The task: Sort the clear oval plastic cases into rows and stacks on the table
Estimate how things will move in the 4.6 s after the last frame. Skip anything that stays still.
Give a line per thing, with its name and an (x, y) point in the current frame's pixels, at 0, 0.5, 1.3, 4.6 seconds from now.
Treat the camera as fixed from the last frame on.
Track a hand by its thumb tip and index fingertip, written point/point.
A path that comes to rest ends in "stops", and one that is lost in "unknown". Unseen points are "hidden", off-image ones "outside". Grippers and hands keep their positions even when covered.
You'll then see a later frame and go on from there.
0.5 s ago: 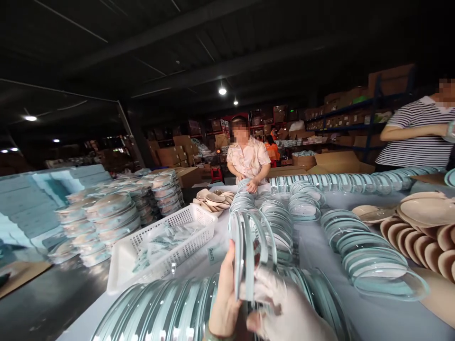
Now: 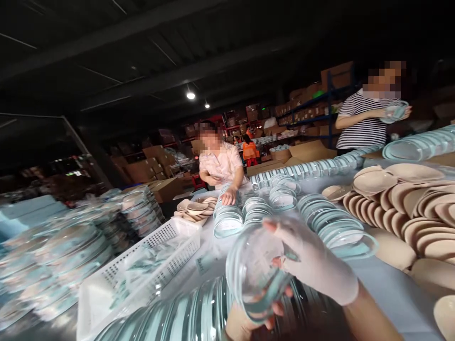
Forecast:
clear oval case with teal trim: (257, 268) (275, 218) (257, 220) hidden
left hand: (245, 262)/(279, 270) (238, 253)/(242, 242) (251, 238)/(247, 222) (238, 329)/(235, 287)
right hand: (279, 249)/(261, 221) (282, 211)/(276, 206) (264, 227)/(260, 217) (268, 242)/(268, 227)

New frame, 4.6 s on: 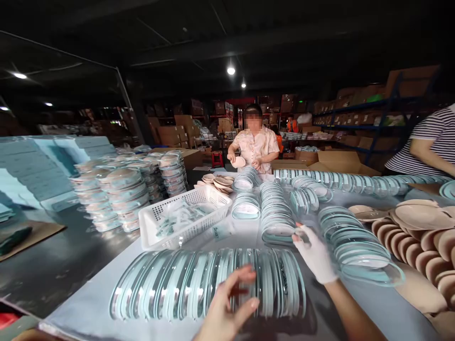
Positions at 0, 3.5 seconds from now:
left hand: (261, 299)/(258, 266) (162, 225)/(165, 214)
right hand: (290, 238)/(291, 226) (256, 219)/(256, 214)

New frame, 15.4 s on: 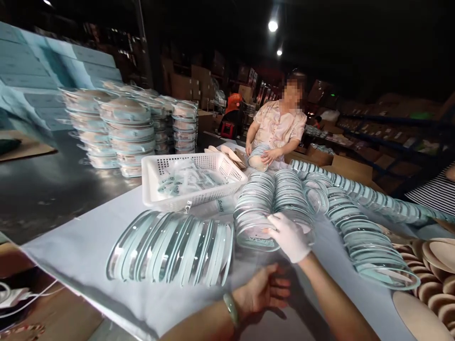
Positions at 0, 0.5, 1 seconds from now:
clear oval case with beauty label: (257, 229) (255, 200) (256, 204)
clear oval case with teal trim: (224, 254) (224, 254) (242, 250)
left hand: (281, 264)/(285, 273) (298, 279)/(293, 283) (222, 276)/(220, 232)
right hand: (269, 227)/(268, 220) (259, 202)/(262, 193) (246, 253)/(239, 231)

